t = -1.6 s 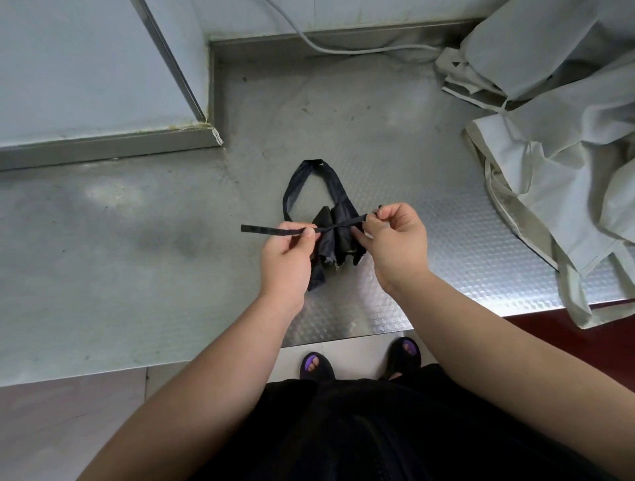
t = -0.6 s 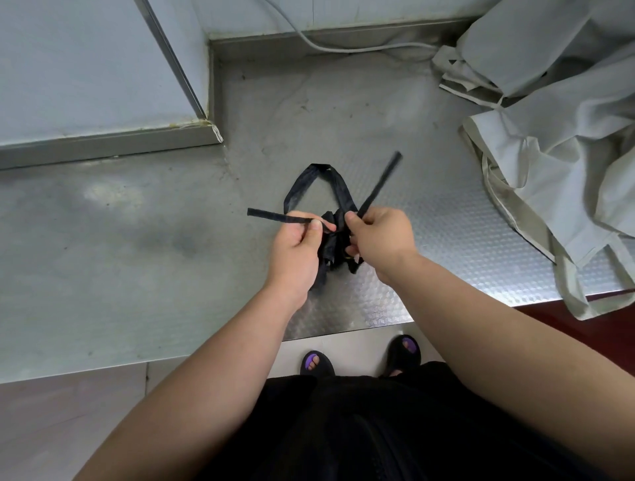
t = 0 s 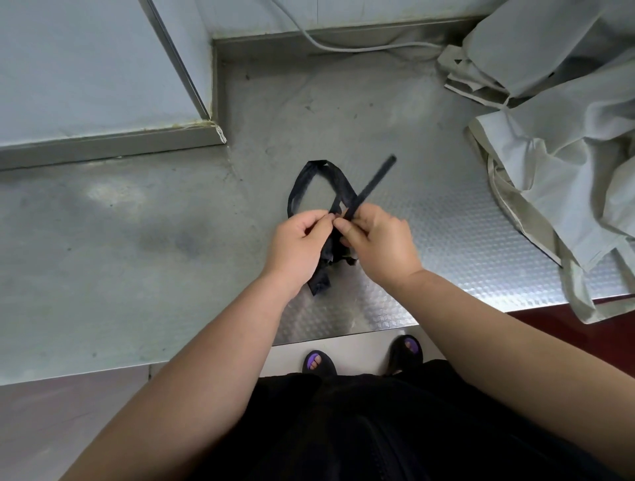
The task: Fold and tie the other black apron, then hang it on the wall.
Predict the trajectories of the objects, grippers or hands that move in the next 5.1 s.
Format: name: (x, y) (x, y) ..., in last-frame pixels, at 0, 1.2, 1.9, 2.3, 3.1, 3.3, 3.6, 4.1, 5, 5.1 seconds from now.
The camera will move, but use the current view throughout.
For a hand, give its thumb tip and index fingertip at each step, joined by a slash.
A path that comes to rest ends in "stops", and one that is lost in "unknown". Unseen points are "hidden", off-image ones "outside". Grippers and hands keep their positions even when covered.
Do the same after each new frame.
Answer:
black apron: (332, 246) (332, 243) (325, 240) (316, 237) (289, 179) (243, 154) (307, 263) (323, 205) hidden hidden
left hand: (330, 215)/(345, 217) (321, 224)/(324, 217) (313, 223)/(315, 224) (270, 243)/(281, 241) (269, 178)/(277, 181) (232, 147)/(230, 163) (340, 197)/(325, 170) outside unknown
right hand: (336, 218)/(342, 225) (329, 222)/(327, 236) (329, 231)/(327, 239) (344, 217)/(335, 216) (296, 234)/(326, 165) (330, 188)/(338, 197) (339, 165)/(314, 130) outside unknown

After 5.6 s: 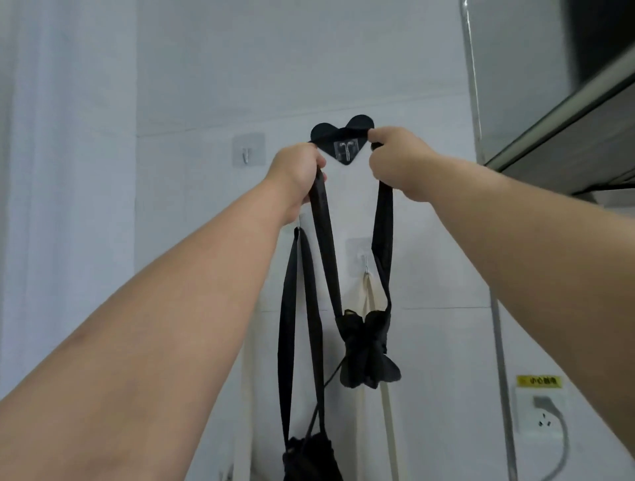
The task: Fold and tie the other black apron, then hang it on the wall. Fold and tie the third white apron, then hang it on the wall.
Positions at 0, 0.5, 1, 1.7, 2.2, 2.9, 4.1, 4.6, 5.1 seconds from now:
black apron: (366, 349) (358, 384) (364, 390) hidden hidden hidden hidden hidden hidden
left hand: (320, 164)/(327, 157) (324, 187)/(339, 178) (400, 262)/(413, 241) unknown
right hand: (380, 154)/(367, 127) (368, 197)/(355, 175) (452, 289)/(438, 275) unknown

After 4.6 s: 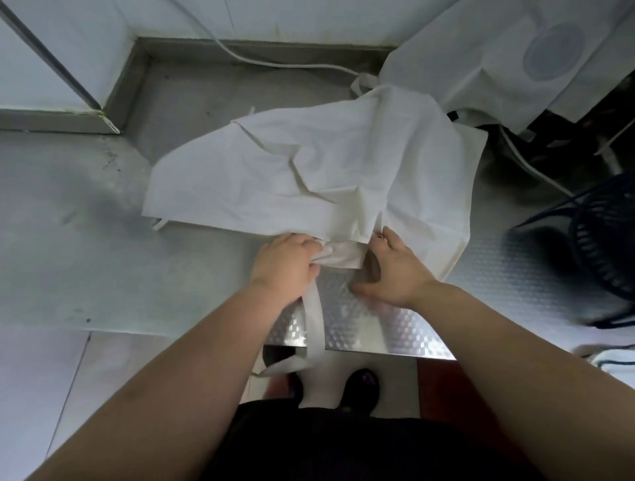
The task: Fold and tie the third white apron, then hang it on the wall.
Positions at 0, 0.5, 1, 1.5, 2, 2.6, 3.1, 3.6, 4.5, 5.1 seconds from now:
white apron with utensil print: (337, 178) (318, 224) (186, 401) outside outside outside outside outside (216, 185) (241, 216)
left hand: (319, 261)/(321, 245) (273, 290)/(279, 303) outside outside outside outside outside outside outside (235, 163)/(213, 169)
right hand: (351, 286)/(359, 233) (292, 332)/(316, 267) outside/(187, 476) outside outside outside outside outside outside (243, 165)/(258, 140)

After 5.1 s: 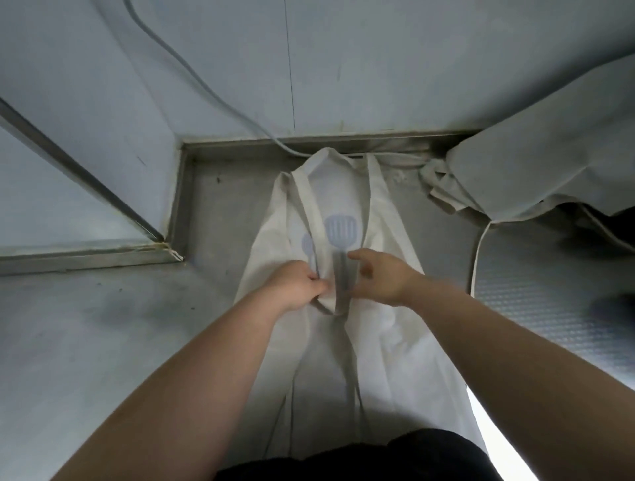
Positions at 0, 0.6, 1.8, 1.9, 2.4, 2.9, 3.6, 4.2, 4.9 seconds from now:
white apron with utensil print: (332, 332) (328, 324) (334, 369) (332, 367) (348, 336) (362, 351) (342, 341) (341, 358) (343, 440)
left hand: (331, 283)/(314, 298) (292, 222)/(288, 212) (298, 298)/(302, 315) (289, 296)/(298, 312) (334, 304)/(313, 285) (372, 324)/(372, 316) (246, 228)/(231, 196) (254, 385)/(248, 362) outside
right hand: (346, 288)/(346, 251) (369, 150)/(389, 124) (302, 320)/(309, 281) (297, 314)/(301, 291) (448, 224)/(455, 170) (377, 317)/(374, 286) (340, 319)/(362, 280) (347, 348)/(350, 332) outside

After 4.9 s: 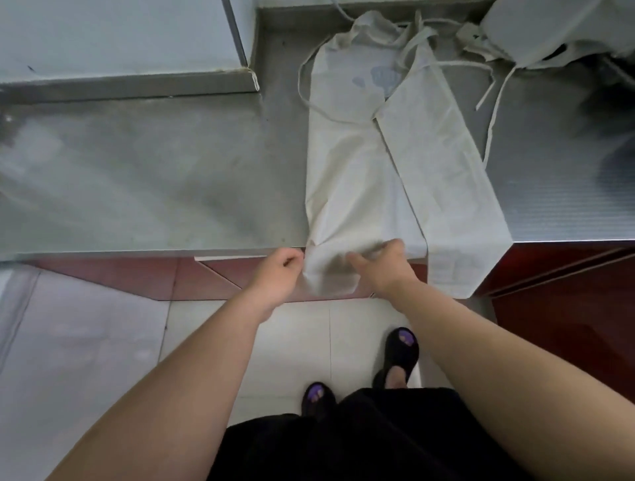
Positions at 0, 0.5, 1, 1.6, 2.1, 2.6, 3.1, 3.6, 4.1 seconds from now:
white apron with utensil print: (387, 169) (395, 181) (405, 182) (404, 175) (403, 174) (404, 178) (402, 187) (410, 169) (410, 159)
left hand: (302, 255)/(311, 259) (329, 254)/(335, 263) (346, 234)/(356, 251) (330, 230)/(335, 236) (353, 233)/(358, 235) (357, 270)/(363, 271) (327, 308)/(331, 299) (369, 248)/(370, 230) (395, 227)/(391, 202)
right hand: (347, 250)/(378, 249) (337, 276)/(367, 263) (374, 273)/(387, 265) (406, 283)/(434, 262) (391, 261)/(413, 243) (377, 274)/(394, 252) (389, 320)/(397, 298) (449, 245)/(455, 234) (445, 230)/(442, 233)

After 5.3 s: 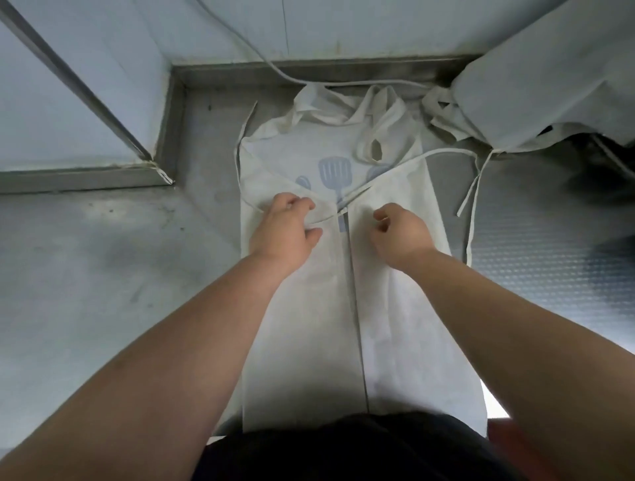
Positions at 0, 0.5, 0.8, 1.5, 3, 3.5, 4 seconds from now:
white apron with utensil print: (347, 268) (337, 259) (338, 253) (339, 243) (336, 238) (340, 275) (337, 284)
left hand: (316, 227)/(311, 204) (296, 207)/(290, 207) (300, 195)/(294, 196) (292, 188)/(290, 189) (304, 230)/(297, 218) (314, 389)/(313, 361) (287, 416)/(313, 380)
right hand: (377, 220)/(374, 209) (355, 195)/(356, 169) (354, 188)/(349, 193) (357, 184)/(353, 186) (346, 221)/(363, 225) (381, 350)/(379, 341) (393, 443)/(372, 373)

